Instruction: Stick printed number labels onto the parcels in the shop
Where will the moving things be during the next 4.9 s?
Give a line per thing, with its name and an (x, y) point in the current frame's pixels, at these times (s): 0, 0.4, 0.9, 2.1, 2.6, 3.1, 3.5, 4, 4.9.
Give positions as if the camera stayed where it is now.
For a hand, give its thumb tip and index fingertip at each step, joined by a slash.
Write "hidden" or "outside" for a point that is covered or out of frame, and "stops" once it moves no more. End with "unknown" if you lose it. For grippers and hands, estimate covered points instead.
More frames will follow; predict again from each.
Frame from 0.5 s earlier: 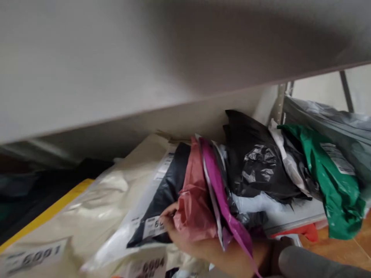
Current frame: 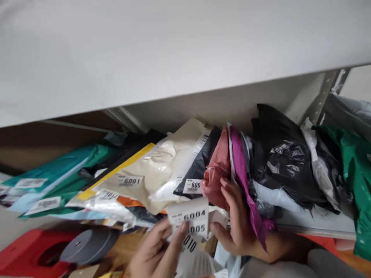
strip of printed number labels: (190, 236) (210, 230) (207, 222) (207, 228) (227, 276) (253, 250) (245, 243) (249, 251) outside
number label 6004: (190, 214) (212, 197) (202, 198) (204, 195) (207, 190) (214, 190) stops
number label 6005: (194, 229) (212, 220) (205, 216) (208, 215) (211, 243) (238, 206) (228, 197) (228, 202) (245, 204)
number label 6006: hidden hidden hidden hidden outside (245, 239) (232, 231) (236, 254) outside
magenta mailer bag: (243, 178) (243, 178) (243, 178) (243, 178) (243, 178) (243, 172) (239, 166) (239, 166) (259, 185)
left hand: (188, 226)/(183, 218) (211, 208)/(210, 202) (198, 200)/(197, 211) (209, 214)/(197, 227) (209, 251)/(199, 261) (237, 206)/(231, 203) (221, 199)/(220, 213) (227, 202)/(222, 207) outside
right hand: (215, 235)/(222, 196) (212, 194)/(209, 191) (206, 194)/(203, 197) (209, 188)/(208, 195) (214, 194)/(203, 184) (229, 201)/(219, 193) (227, 197)/(225, 194) (226, 197)/(227, 198) (267, 244)/(268, 219)

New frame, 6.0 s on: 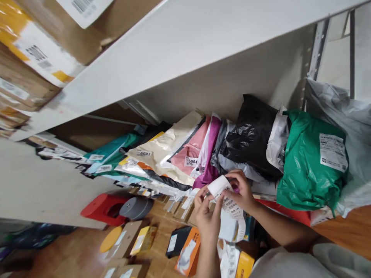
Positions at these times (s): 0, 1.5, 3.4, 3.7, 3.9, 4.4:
strip of printed number labels: (226, 199) (209, 200) (221, 192) (222, 189) (224, 190) (221, 188)
number label 6006: (219, 187) (200, 180) (194, 180) stops
number label 6008: hidden (208, 200) (221, 186) (223, 190) (224, 190) (218, 175)
number label 6009: hidden (210, 211) (221, 195) (224, 198) (225, 199) (220, 184)
left hand: (219, 196)/(218, 199) (204, 183)/(201, 191) (213, 173)/(216, 172) (213, 177)/(218, 177) (217, 175)/(222, 173) (212, 162)/(213, 167)
right hand: (222, 188)/(225, 179) (205, 174)/(203, 175) (211, 174)/(208, 167) (212, 176)/(212, 166) (219, 174)/(218, 162) (222, 166)/(219, 157)

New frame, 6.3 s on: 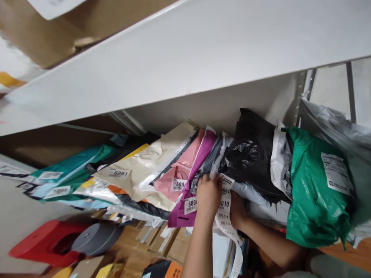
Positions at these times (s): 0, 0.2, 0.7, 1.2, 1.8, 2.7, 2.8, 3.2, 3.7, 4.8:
strip of printed number labels: (224, 208) (215, 209) (213, 217) (211, 219) (214, 218) (226, 229) (223, 228) (219, 220) (219, 232) (237, 220)
number label 6008: (227, 182) (216, 186) (213, 196) (212, 197) (214, 198) (222, 204) (220, 203) (218, 195) (215, 190) (215, 189)
number label 6009: (225, 192) (216, 197) (213, 212) (212, 213) (214, 214) (223, 218) (222, 214) (218, 209) (219, 212) (235, 186)
number label 6011: (223, 216) (212, 224) hidden hidden hidden hidden hidden hidden (218, 253) hidden
left hand: (218, 178)/(218, 179) (211, 182)/(212, 188) (207, 198)/(207, 203) (208, 200)/(207, 206) (209, 199)/(209, 205) (214, 206)/(215, 203) (213, 201)/(213, 206) (210, 194)/(211, 211) (215, 206)/(210, 212) (233, 186)/(232, 184)
right hand: (224, 203)/(219, 192) (235, 196)/(233, 184) (235, 191)/(235, 197) (244, 180)/(244, 189) (245, 177)/(246, 187) (222, 199)/(221, 196) (221, 197)/(220, 197) (219, 188)/(217, 189) (218, 186)/(218, 184) (242, 186)/(234, 184)

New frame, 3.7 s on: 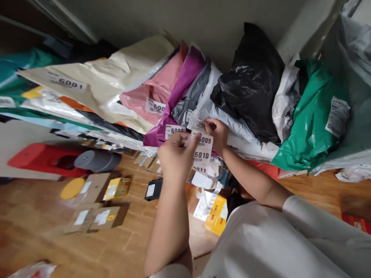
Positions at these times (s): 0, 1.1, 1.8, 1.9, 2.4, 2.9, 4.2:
strip of printed number labels: (201, 156) (220, 151) (219, 157) (219, 157) (205, 135) (219, 145) (233, 134)
number label 6009: (203, 141) (223, 123) (218, 121) (218, 121) (221, 116) stops
number label 6011: (199, 170) hidden hidden hidden (206, 131) (224, 111) (243, 82)
black mailer bag: (250, 85) (250, 85) (250, 85) (250, 85) (250, 87) (262, 78) (266, 62)
left hand: (198, 133)/(193, 140) (220, 121)/(220, 120) (215, 117)/(213, 122) (217, 120)/(215, 124) (199, 114)/(198, 114) (219, 96)/(221, 100) (241, 81)/(239, 87)
right hand: (203, 121)/(203, 120) (230, 124)/(221, 121) (220, 119)/(217, 116) (219, 118)/(216, 116) (228, 121)/(222, 110) (243, 102)/(244, 82) (250, 95)/(243, 81)

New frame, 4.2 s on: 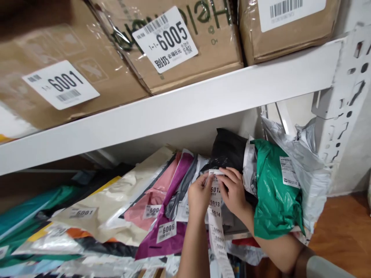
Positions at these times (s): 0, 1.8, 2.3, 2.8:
strip of printed number labels: (216, 216) (252, 216) (252, 222) (254, 229)
number label 6013: (215, 203) (253, 197) (250, 192) (249, 192)
number label 6014: (216, 213) (255, 214) (250, 204) (250, 204)
left hand: (213, 173)/(216, 173) (245, 184)/(245, 186) (243, 182)/(243, 189) (246, 182)/(246, 190)

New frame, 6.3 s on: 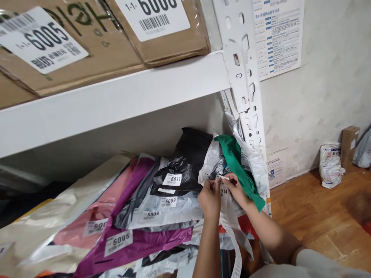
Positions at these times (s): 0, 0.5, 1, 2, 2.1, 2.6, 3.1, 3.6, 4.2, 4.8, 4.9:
strip of printed number labels: (227, 212) (225, 215) (210, 227) (229, 215) (229, 214) (228, 213) (227, 213) (226, 212) (224, 216) (202, 239) (206, 238)
number label 6014: (223, 192) (223, 188) (205, 206) (228, 189) (228, 189) (226, 189) (225, 187) (224, 186) (225, 188) stops
left hand: (218, 179)/(218, 182) (221, 183)/(217, 194) (199, 206)/(200, 207) (230, 195)/(230, 201) (228, 197)/(228, 205) (225, 200)/(228, 206) (224, 199)/(226, 206) (223, 198)/(225, 205) (222, 196)/(226, 201) (197, 226)/(199, 235) (197, 226)/(202, 233)

